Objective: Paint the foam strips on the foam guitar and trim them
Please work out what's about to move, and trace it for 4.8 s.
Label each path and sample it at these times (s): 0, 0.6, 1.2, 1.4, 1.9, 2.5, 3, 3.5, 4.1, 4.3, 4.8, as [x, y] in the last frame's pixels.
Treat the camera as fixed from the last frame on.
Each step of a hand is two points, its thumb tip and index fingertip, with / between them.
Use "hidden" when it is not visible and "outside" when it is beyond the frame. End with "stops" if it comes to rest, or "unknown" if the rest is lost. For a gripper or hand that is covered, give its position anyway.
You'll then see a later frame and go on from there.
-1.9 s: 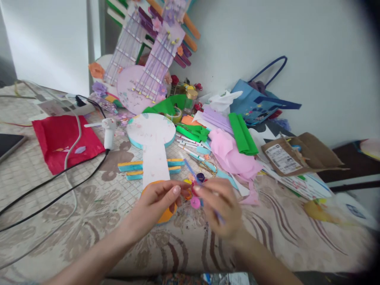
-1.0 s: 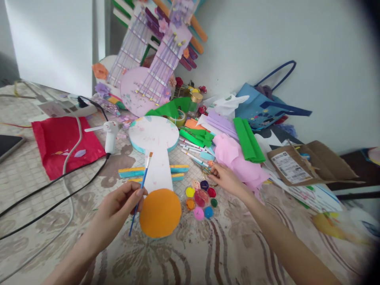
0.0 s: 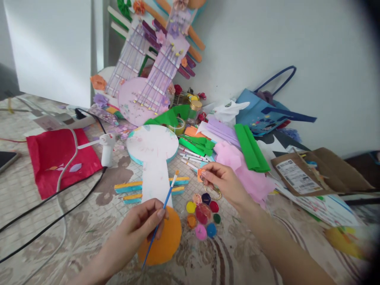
blue paintbrush: [161, 218] [164, 225] [162, 228] [161, 230] [161, 231] [151, 227] [150, 229] [129, 227] [122, 230] [122, 228] [122, 232]
gold-handled scissors: [214, 188] [214, 188] [214, 188] [214, 188] [214, 188] [214, 188] [214, 188] [212, 184] [217, 179] [216, 183] [214, 192]
small orange paper scrap: [201, 173] [185, 179] [187, 179] [186, 180] [190, 173] [207, 165] hidden hidden hidden hidden hidden
left hand: [168, 209]/[162, 224] [171, 219]/[165, 232] [172, 222]/[164, 237] [171, 222]/[163, 239] [170, 223]/[161, 239] [160, 217]/[156, 231] [157, 219]/[155, 232] [133, 219]/[126, 241] [126, 224]/[119, 249] [126, 224]/[119, 248] [126, 228]/[120, 252]
right hand: [202, 172]/[201, 174] [186, 179]/[187, 181] [188, 178]/[188, 179] [186, 180]/[187, 178] [190, 174]/[193, 172] [208, 167]/[208, 168] [224, 165]/[219, 165] [216, 189]/[215, 188] [220, 187]/[219, 181] [219, 190]/[218, 188] [214, 201]/[212, 198]

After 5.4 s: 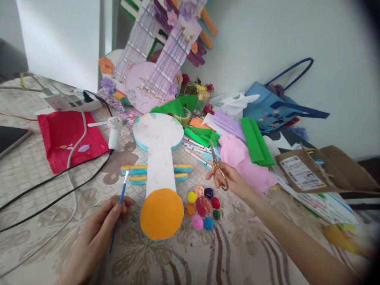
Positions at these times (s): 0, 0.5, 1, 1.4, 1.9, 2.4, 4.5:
blue paintbrush: [120, 207] [115, 201] [112, 199] [108, 197] stops
gold-handled scissors: [216, 165] [194, 167] [186, 167] [192, 164] [209, 168] [205, 168] [204, 169]
left hand: [124, 205]/[130, 208] [121, 200]/[127, 195] [115, 198]/[123, 195] [111, 196]/[121, 186] [111, 198]/[119, 189] [109, 200]/[114, 200] [111, 198]/[117, 193]
right hand: [213, 171]/[213, 175] [197, 170]/[200, 178] [194, 172]/[194, 180] [201, 169]/[201, 177] [212, 179]/[213, 176] [208, 180]/[213, 177] [214, 181]/[214, 178]

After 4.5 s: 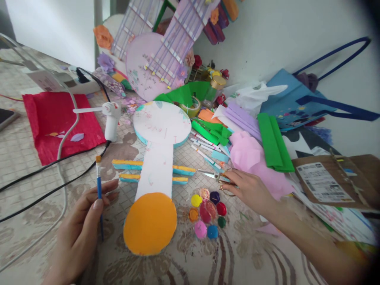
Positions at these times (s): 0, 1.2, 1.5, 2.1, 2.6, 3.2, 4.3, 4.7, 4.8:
gold-handled scissors: [217, 177] [206, 182] [206, 182] [205, 181] [205, 180] [205, 179] [203, 179] stops
left hand: [104, 200]/[113, 192] [105, 201]/[113, 197] [105, 201]/[112, 198] [106, 200]/[112, 198] [106, 200]/[112, 199] [106, 199]/[113, 196] [105, 199]/[112, 200] stops
right hand: [222, 185]/[223, 181] [210, 188]/[215, 187] [207, 187]/[214, 186] [206, 188]/[213, 186] [207, 187]/[212, 184] [208, 182]/[212, 181] [206, 185]/[213, 183] [205, 185]/[210, 181] [204, 184]/[210, 181]

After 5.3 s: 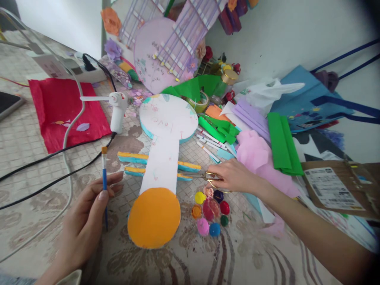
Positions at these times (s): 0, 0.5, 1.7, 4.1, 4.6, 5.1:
gold-handled scissors: [205, 175] [204, 174] [204, 173] [209, 180] [209, 178] [217, 174]
left hand: [110, 192]/[117, 191] [110, 191]/[118, 187] [109, 192]/[118, 179] unknown
right hand: [208, 181]/[213, 178] [207, 181]/[212, 178] [206, 181]/[211, 175] [212, 187]/[219, 182] [213, 186]/[218, 179] [217, 182]/[222, 177]

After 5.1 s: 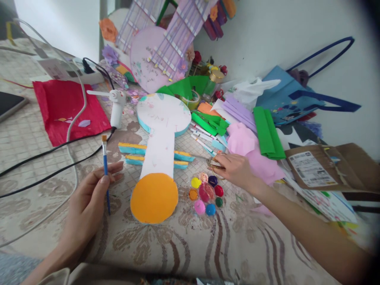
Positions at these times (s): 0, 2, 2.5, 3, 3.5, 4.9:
gold-handled scissors: [210, 161] [211, 160] [207, 160] [206, 159] [206, 158] [200, 158]
right hand: [210, 167]/[215, 164] [218, 166]/[217, 161] [209, 166]/[215, 162] [209, 164]/[214, 159] [209, 163]/[214, 159] [204, 162]/[208, 159]

